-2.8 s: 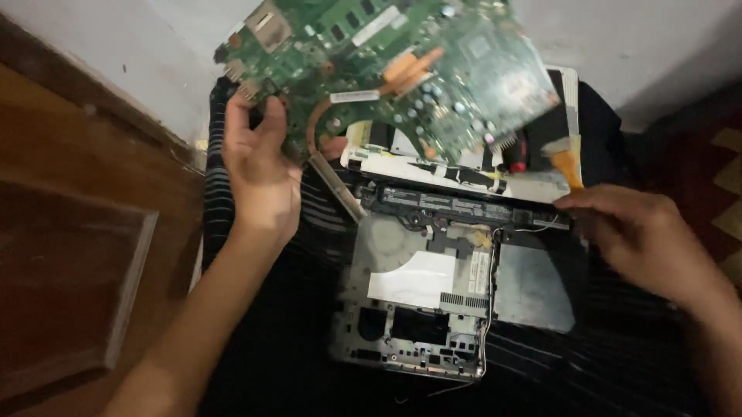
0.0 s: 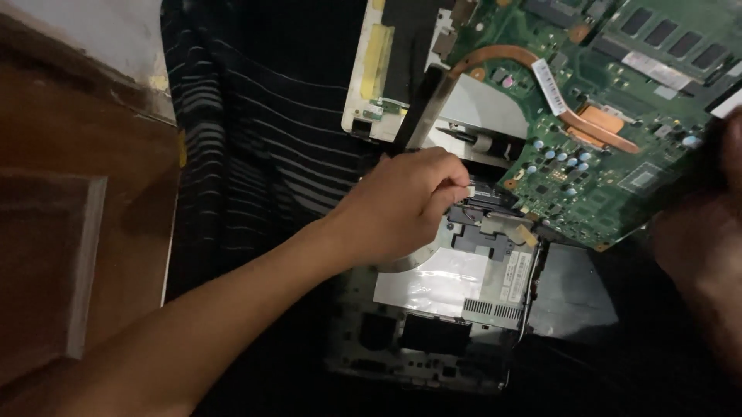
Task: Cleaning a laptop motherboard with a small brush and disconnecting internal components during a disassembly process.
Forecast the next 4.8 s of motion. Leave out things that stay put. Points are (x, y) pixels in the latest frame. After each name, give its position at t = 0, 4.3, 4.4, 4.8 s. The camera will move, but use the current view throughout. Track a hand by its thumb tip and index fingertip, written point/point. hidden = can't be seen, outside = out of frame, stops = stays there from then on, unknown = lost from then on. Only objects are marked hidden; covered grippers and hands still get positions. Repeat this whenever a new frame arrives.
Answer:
green laptop motherboard: (603, 98) hidden (526, 118) (539, 109)
cable with small white connector: (470, 190) (461, 214) (463, 213) (468, 210)
left hand: (461, 187)/(462, 198) (452, 215)/(421, 212) (454, 220)/(421, 214) (464, 205)/(431, 213)

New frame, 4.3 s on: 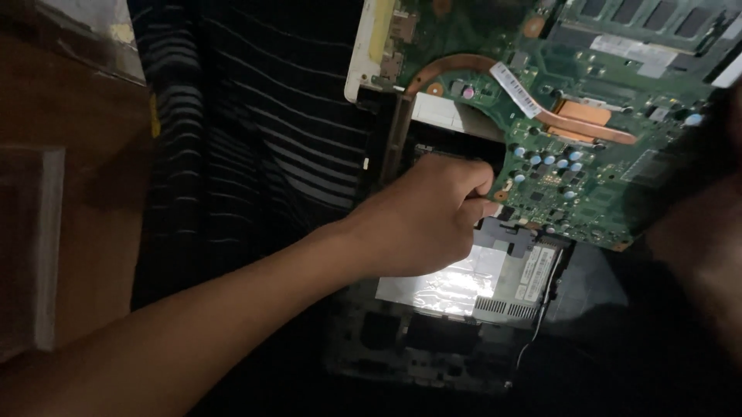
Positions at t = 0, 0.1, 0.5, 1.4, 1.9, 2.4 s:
green laptop motherboard: hidden (584, 97) (601, 86) (587, 82) (609, 68) (598, 87)
left hand: (484, 210)/(452, 208) (486, 216)/(451, 210) (500, 199)/(463, 210) (493, 208)/(460, 216) (484, 206)/(491, 226) (491, 207)/(492, 227)

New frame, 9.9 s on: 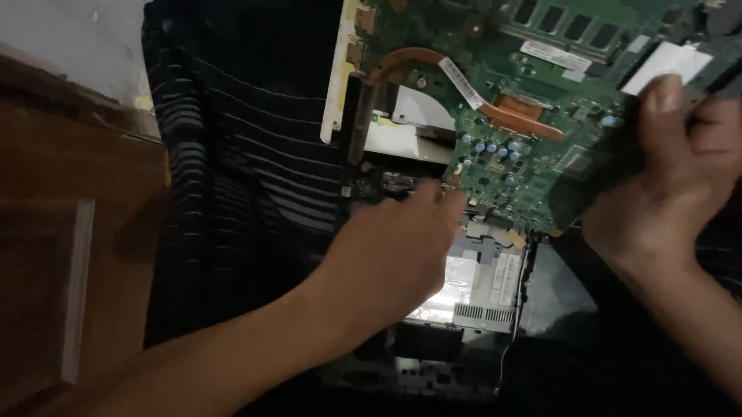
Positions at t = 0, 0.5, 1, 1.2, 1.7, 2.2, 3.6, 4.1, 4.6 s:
green laptop motherboard: (529, 87) (527, 94) (527, 103) (528, 99) (531, 94) (508, 85) (556, 95) (561, 95) (552, 93)
cable with small white connector: hidden hidden hidden (463, 216) (463, 210) (456, 204) (458, 200) (464, 205) (470, 200)
left hand: (416, 236)/(447, 213) (435, 245)/(468, 211) (455, 224)/(451, 224) (455, 226)/(451, 225) (457, 223)/(449, 222) (453, 214)/(448, 209) (458, 210)/(453, 211) (463, 214)/(458, 211) (469, 210)/(464, 207)
right hand: (665, 86)/(661, 82) (664, 87)/(666, 119) (667, 82)/(646, 119) (665, 84)/(608, 65) (612, 114)/(614, 101) (623, 78)/(618, 80) (641, 173)/(647, 184) (624, 179)/(629, 189) (619, 111)/(608, 91)

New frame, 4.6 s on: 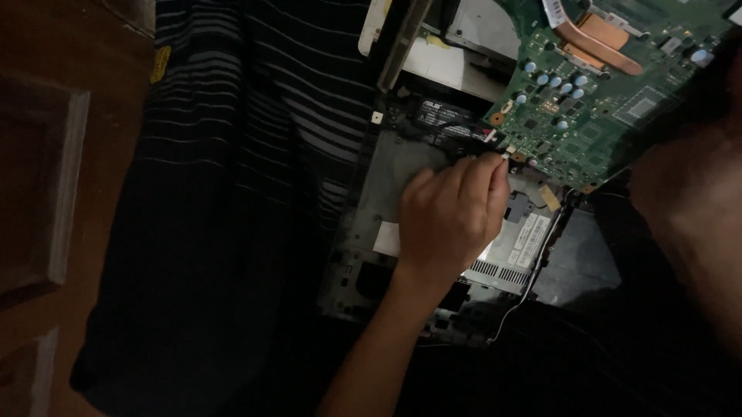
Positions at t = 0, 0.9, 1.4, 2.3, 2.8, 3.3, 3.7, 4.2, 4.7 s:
green laptop motherboard: (610, 56) (607, 53) (604, 52) (593, 60) (599, 57) (603, 56) (601, 59) (598, 61) (594, 67)
right hand: (682, 83)/(674, 60) (735, 22)/outside (734, 23)/(669, 6) (634, 82)/(666, 36) (683, 47)/(671, 5) (729, 21)/outside (701, 39)/(661, 14) (718, 35)/(654, 11) (662, 81)/(667, 45)

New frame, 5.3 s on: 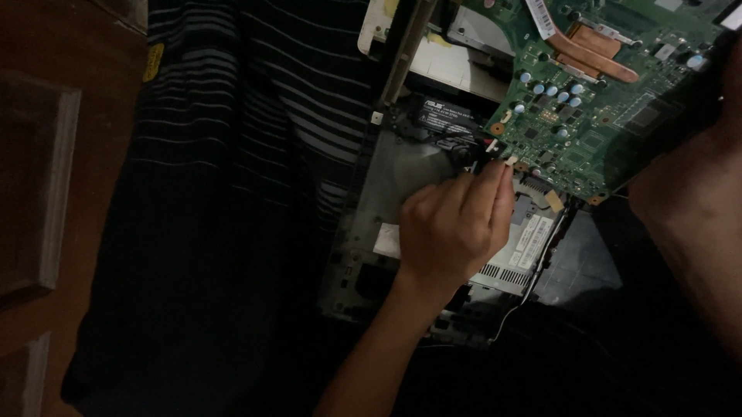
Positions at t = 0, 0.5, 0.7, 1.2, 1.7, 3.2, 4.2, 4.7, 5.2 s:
green laptop motherboard: (603, 60) (603, 58) (604, 58) (606, 58) (607, 56) (604, 62) (603, 62) (601, 67) (595, 75)
right hand: (724, 52)/(673, 26) (728, 57)/(659, 23) (731, 53)/(662, 26) (733, 52)/(667, 12) (736, 37)/(666, 1) (649, 88)/(709, 38) (728, 55)/(669, 18) (624, 110)/(689, 64) (655, 102)/(686, 68)

